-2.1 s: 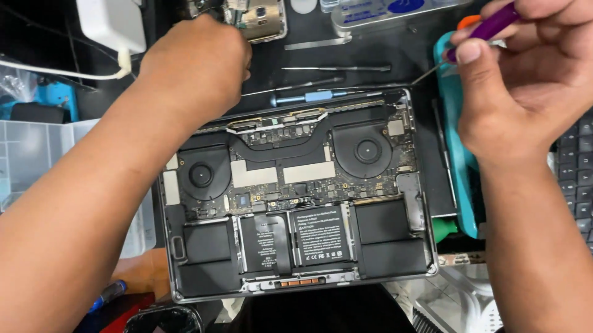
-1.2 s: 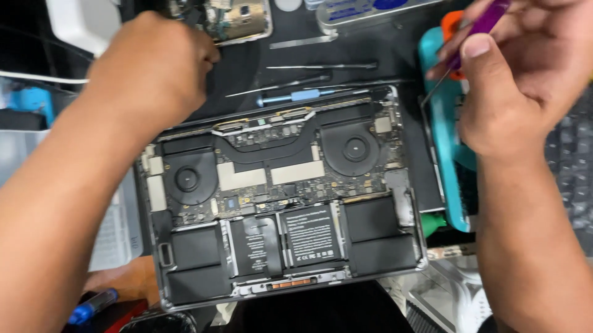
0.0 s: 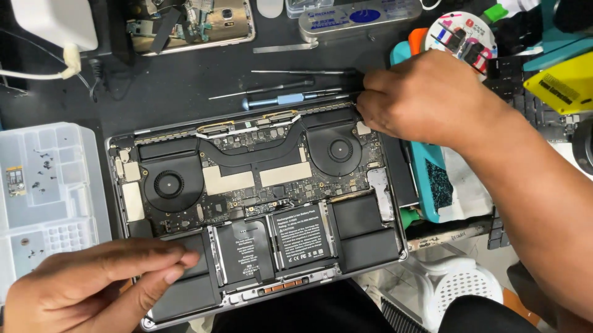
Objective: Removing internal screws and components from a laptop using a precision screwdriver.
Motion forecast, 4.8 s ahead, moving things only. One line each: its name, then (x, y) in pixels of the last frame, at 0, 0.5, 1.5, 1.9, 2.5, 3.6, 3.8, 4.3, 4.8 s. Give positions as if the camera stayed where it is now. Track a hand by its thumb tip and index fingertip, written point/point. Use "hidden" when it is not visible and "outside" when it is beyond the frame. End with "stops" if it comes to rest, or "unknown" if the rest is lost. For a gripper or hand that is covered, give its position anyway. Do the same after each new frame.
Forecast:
purple-handled screwdriver: hidden hidden hidden (451, 101) (396, 142) (390, 141) stops
black precision screwdriver: (410, 168) (410, 168) (410, 168) (410, 168) (410, 168) (410, 168) (410, 168) (423, 146) (438, 123)
left hand: (183, 278)/(182, 252) (182, 287)/(185, 269) (175, 279)/(188, 275) (186, 261)/(185, 271) (279, 258)/(266, 266) (280, 250)/(270, 251) (277, 251)/(265, 252) (274, 251)/(272, 247) (268, 257)/(264, 254)
right hand: (363, 97)/(391, 108) (364, 93)/(390, 107) (299, 31)/(281, 23) (435, 88)/(448, 58) (390, 118)/(396, 108) (402, 111)/(409, 96) (400, 134)/(412, 100) (406, 146)/(410, 126) (432, 127)/(433, 104)

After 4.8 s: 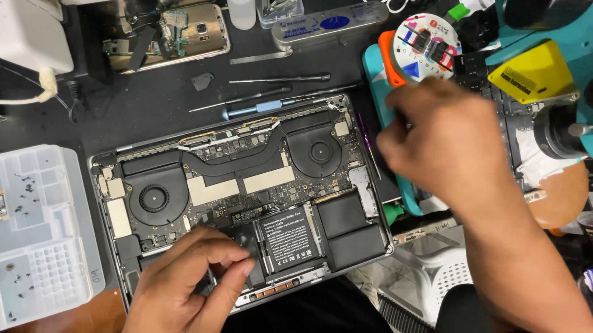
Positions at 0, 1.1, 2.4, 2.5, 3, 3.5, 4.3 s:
black precision screwdriver: (404, 120) (375, 63) (368, 67) (369, 67) (382, 45) (393, 68) (370, 122)
left hand: (250, 262)/(246, 260) (255, 259)/(251, 257) (253, 257)/(248, 253) (253, 256)/(248, 253) (215, 233)/(211, 230) unknown
right hand: (402, 124)/(401, 102) (367, 76)/(410, 51) (365, 91)/(404, 68) (365, 91)/(404, 68) (382, 85)/(417, 61) (387, 114)/(388, 82) (359, 80)/(344, 67)

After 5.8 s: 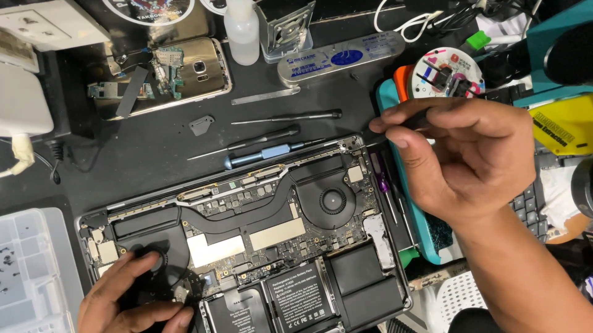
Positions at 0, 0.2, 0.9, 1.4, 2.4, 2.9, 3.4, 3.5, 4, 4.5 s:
black precision screwdriver: (408, 125) (392, 140) hidden hidden (367, 133) (372, 139) (394, 139) (395, 139) (369, 214) (300, 263)
left hand: (190, 312)/(157, 259) (190, 316)/(151, 259) (181, 299)/(173, 301) (181, 299)/(173, 300) (185, 299)/(176, 300) (184, 302)/(174, 298) (185, 302)/(174, 297) (186, 303)/(175, 296) (184, 306)/(179, 300) (176, 315)/(171, 309)
right hand: (400, 136)/(436, 121) (373, 152)/(424, 139) (358, 139)/(417, 132) (375, 135)/(411, 137) (405, 138)/(387, 119) (385, 139)/(417, 136) (396, 143)/(388, 135) (398, 142)/(392, 137) (397, 234)/(376, 219) (318, 285)/(308, 277)

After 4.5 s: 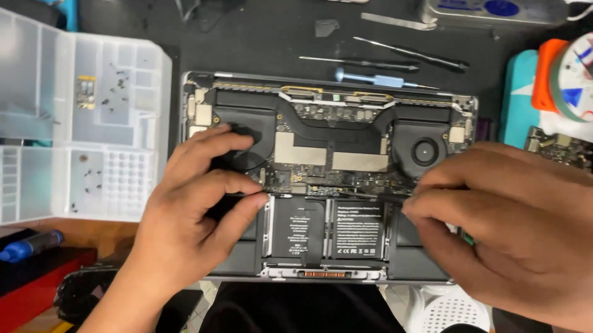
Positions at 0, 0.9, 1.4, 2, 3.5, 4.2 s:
black precision screwdriver: (391, 198) (351, 198) (325, 199) (337, 199) hidden hidden
left hand: (262, 199)/(257, 193) (266, 215)/(255, 209) (316, 258)/(309, 260) (316, 246)/(314, 260) stops
right hand: (419, 219)/(410, 208) (369, 212)/(365, 208) (348, 208)/(334, 204) (369, 228)/(338, 204) (333, 212)/(393, 220) (326, 210)/(397, 228)

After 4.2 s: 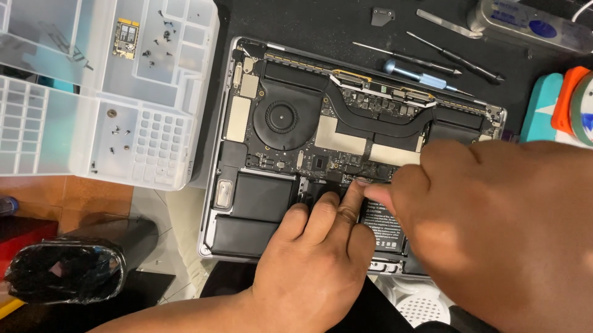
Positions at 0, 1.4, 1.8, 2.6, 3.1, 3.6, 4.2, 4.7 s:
black precision screwdriver: hidden hidden (510, 175) (510, 175) (510, 175) (510, 175) (510, 175) (555, 172)
black precision screwdriver: hidden hidden (574, 229) (483, 288) (578, 153) (578, 97) (528, 158) (528, 158)
left hand: (355, 233)/(349, 242) (353, 238)/(346, 243) (364, 233)/(345, 228) (407, 228)/(383, 230) (382, 244)/(354, 240) (370, 237)/(359, 234) (365, 236)/(358, 228) (382, 240)/(374, 230)
right hand: (368, 195)/(442, 218) (434, 197)/(425, 218) (508, 228)/(531, 208) (512, 279)/(456, 253) (534, 170)/(565, 138) (533, 118)/(564, 77) (505, 190)/(526, 130) (538, 184)/(560, 150)

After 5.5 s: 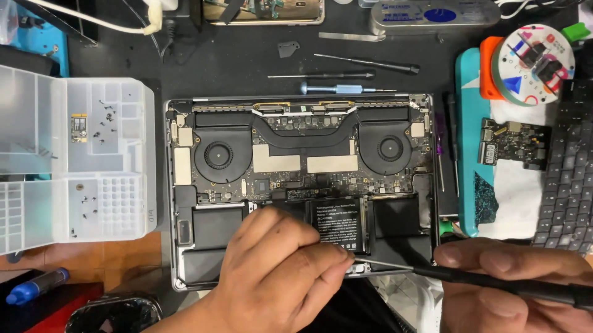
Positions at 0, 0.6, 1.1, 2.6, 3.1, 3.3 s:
black precision screwdriver: (477, 278) (454, 296) (475, 262) (500, 76) (494, 73) (489, 75)
left hand: (348, 251)/(335, 253) (349, 241)/(338, 247) (354, 251)/(338, 230) (342, 247)/(329, 225) stops
right hand: (499, 279)/(481, 251) (493, 285)/(432, 256) (473, 250)/(486, 247) (487, 95)/(557, 70) (478, 93)/(547, 67) (472, 94)/(529, 71)

